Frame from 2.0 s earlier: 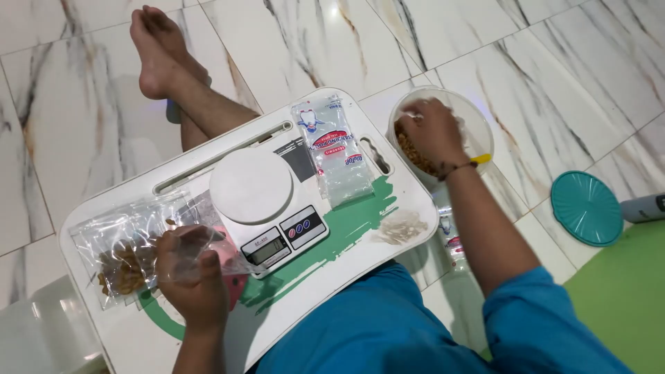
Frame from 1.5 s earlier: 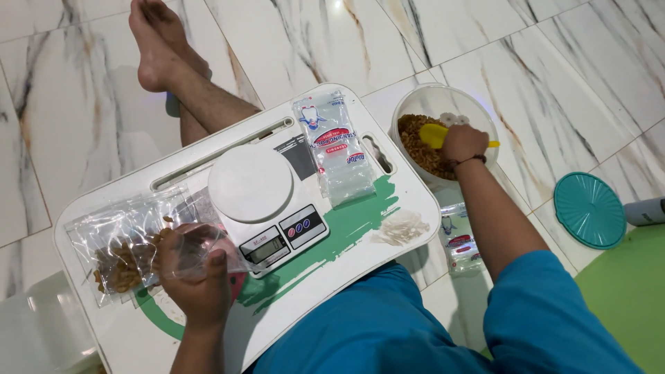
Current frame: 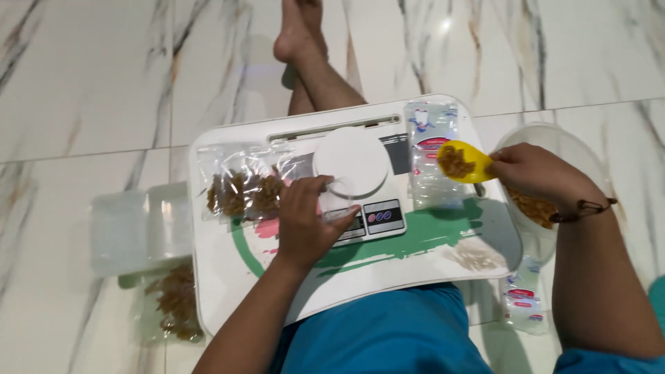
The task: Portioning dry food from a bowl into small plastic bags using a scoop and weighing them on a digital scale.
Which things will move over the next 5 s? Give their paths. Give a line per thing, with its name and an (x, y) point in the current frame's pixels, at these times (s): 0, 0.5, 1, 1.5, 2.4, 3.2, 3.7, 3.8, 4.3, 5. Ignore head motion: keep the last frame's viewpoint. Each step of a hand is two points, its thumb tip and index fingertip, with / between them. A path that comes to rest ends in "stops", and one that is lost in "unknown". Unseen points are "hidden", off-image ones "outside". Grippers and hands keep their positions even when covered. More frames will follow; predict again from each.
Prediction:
yellow plastic scoop: (478, 165) (372, 171) (351, 157) (359, 158) (369, 170) (380, 177) (384, 206) (398, 202) (540, 173) (534, 184)
small clear plastic bag: (335, 204) (330, 198) (326, 188) (329, 187) (339, 217) (345, 205) (320, 210) (324, 207) (312, 213) (311, 211)
left hand: (360, 203)/(331, 178) (352, 197)/(319, 165) (345, 187)/(302, 163) (344, 190)/(319, 167) (336, 184)/(331, 180) (371, 226)/(329, 169) (368, 216)/(323, 180) (343, 201)/(319, 179) (330, 247)/(304, 164) (312, 235)/(288, 163)
right hand: (490, 165)/(493, 167) (386, 164)/(414, 185) (359, 159)/(382, 157) (346, 175)/(355, 174) (352, 181)/(353, 188) (366, 197)/(364, 200) (357, 213)/(364, 202) (365, 212)/(375, 190) (547, 176)/(547, 180) (542, 193)/(544, 200)

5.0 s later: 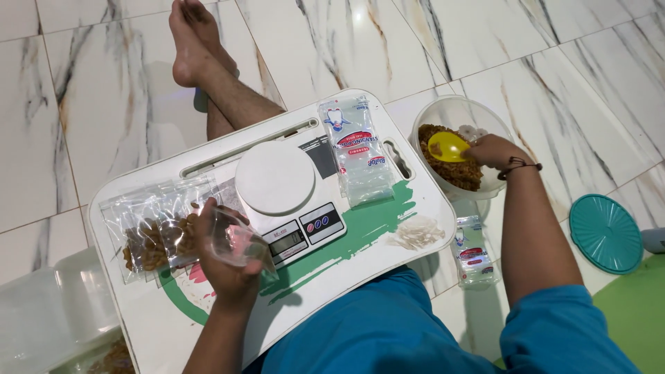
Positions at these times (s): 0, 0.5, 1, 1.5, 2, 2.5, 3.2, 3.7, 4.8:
yellow plastic scoop: (458, 149) (412, 138) (277, 180) (276, 184) (280, 178) (283, 198) (330, 140) (367, 127) (380, 136)
small clear plastic bag: (239, 242) (269, 229) (265, 219) (260, 223) (266, 236) (192, 222) (288, 178) stops
left hand: (236, 271)/(197, 202) (305, 230)/(246, 195) (290, 220)/(233, 194) (292, 216)/(226, 183) (244, 207)/(256, 222) (126, 200)/(146, 211) (163, 200)/(192, 188) (157, 206)/(187, 196) (151, 209)/(182, 200)
right hand: (469, 154)/(475, 159) (423, 142)/(429, 137) (283, 178)/(288, 163) (280, 210)/(283, 191) (265, 203)/(277, 216) (274, 223)/(274, 219) (306, 157)/(307, 163) (353, 140)/(354, 132) (363, 146)/(357, 147)

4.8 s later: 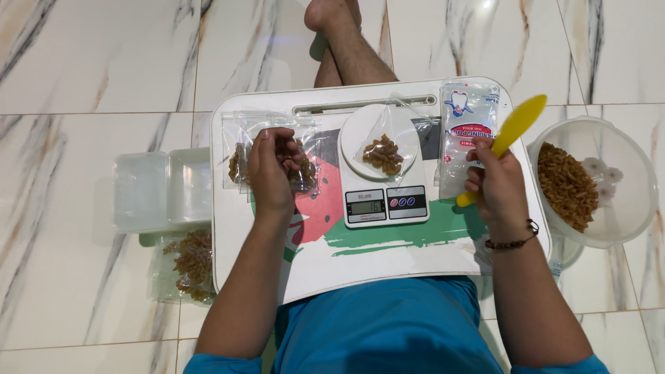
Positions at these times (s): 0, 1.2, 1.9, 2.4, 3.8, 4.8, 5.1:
yellow plastic scoop: (506, 137) (466, 149) (543, 187) (584, 172) (454, 152) (597, 170) (560, 194)
small clear plastic bag: (386, 148) (338, 177) (318, 190) (321, 189) (358, 185) (346, 186) (343, 184)
left hand: (267, 133)/(292, 134) (373, 185)/(339, 147) (344, 203)/(313, 159) (352, 195)/(323, 156) (383, 194)/(354, 152) (380, 195)/(347, 151) (379, 193)/(338, 151)
right hand: (482, 142)/(473, 141) (448, 182)/(469, 149) (551, 193)/(558, 188) (593, 183)/(598, 183) (466, 154)/(473, 146) (604, 179)/(617, 178) (565, 204)/(571, 191)

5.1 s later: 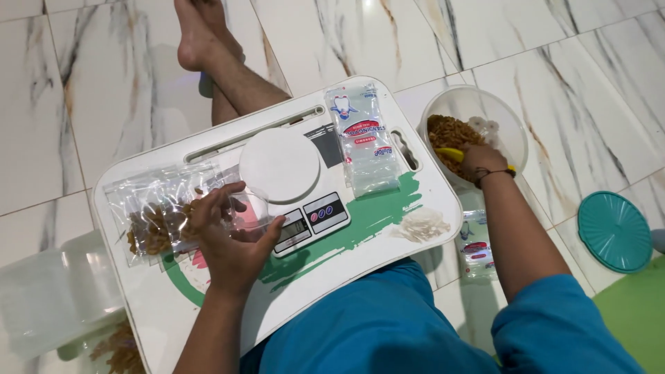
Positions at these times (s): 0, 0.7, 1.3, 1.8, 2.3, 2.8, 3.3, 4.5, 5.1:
yellow plastic scoop: (457, 156) (466, 167) stops
small clear plastic bag: (249, 215) (278, 209) (282, 171) (282, 171) (282, 171) (262, 207) (217, 213) (164, 214) (155, 208)
left hand: (281, 213)/(221, 188) (302, 221)/(235, 186) (174, 198)/(139, 182) (145, 206)/(125, 188) (159, 204)/(142, 188) (234, 189)/(248, 195) (191, 187)/(213, 209) (159, 193)/(148, 185) (231, 189)/(229, 177)
right hand: (463, 163)/(465, 150) (293, 194)/(292, 175) (333, 153)/(344, 128) (363, 141)/(378, 124) (328, 159)/(342, 154) (262, 184)/(271, 174) (239, 220)/(237, 185) (291, 167)/(285, 148) (382, 184)/(374, 177)

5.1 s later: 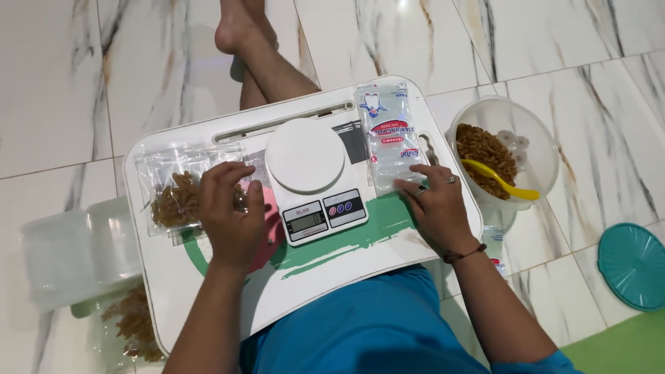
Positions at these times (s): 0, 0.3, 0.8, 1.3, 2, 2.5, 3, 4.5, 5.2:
small clear plastic bag: hidden hidden (442, 197) (442, 140) (300, 171) (322, 183) (320, 164) (317, 162) (309, 158)
left hand: (254, 180)/(253, 168) (254, 181)/(254, 170) (250, 181)/(254, 171) (275, 187)/(274, 184) (331, 219)/(323, 208) (277, 194)/(290, 196) (342, 214)/(323, 211) (306, 202)/(305, 209) (308, 202)/(306, 213)
right hand: (403, 192)/(395, 184) (412, 184)/(409, 183) (437, 176)/(435, 182) (449, 151)/(464, 158) (321, 218)/(322, 211) (369, 170)/(359, 165) (333, 206)/(324, 191) (315, 213)/(316, 202) (312, 206)/(326, 198)

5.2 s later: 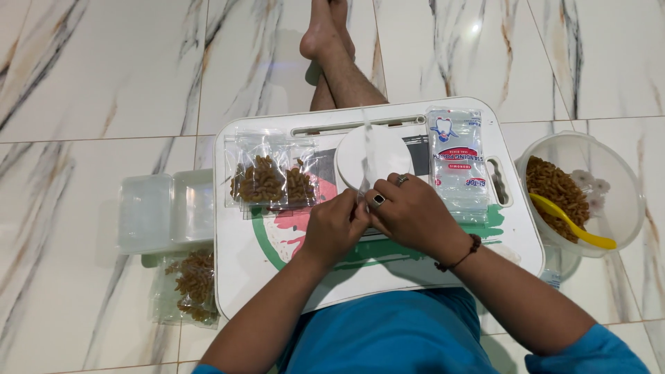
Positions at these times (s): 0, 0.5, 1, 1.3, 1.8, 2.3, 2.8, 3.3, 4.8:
yellow plastic scoop: (566, 220) (566, 220) (566, 220) (566, 220) (566, 220) (566, 220) (566, 220) (563, 196) (515, 166)
small clear plastic bag: (369, 161) (369, 193) (365, 216) (364, 209) (374, 211) (377, 213) (322, 205) (326, 212) (359, 211)
left hand: (362, 202)/(357, 213) (377, 216)/(367, 203) (394, 230)/(374, 183) (386, 213)/(372, 178) (390, 222)/(376, 182) (389, 224)/(379, 193) (354, 207)/(320, 181) (342, 213)/(317, 183) (372, 215)/(351, 181)
right hand: (364, 207)/(379, 202) (376, 203)/(393, 208) (385, 217)/(393, 229) (383, 217)/(379, 214) (372, 227)/(370, 194) (367, 225)/(375, 220) (466, 181)/(463, 175) (575, 199)/(576, 207) (541, 176)/(534, 167)

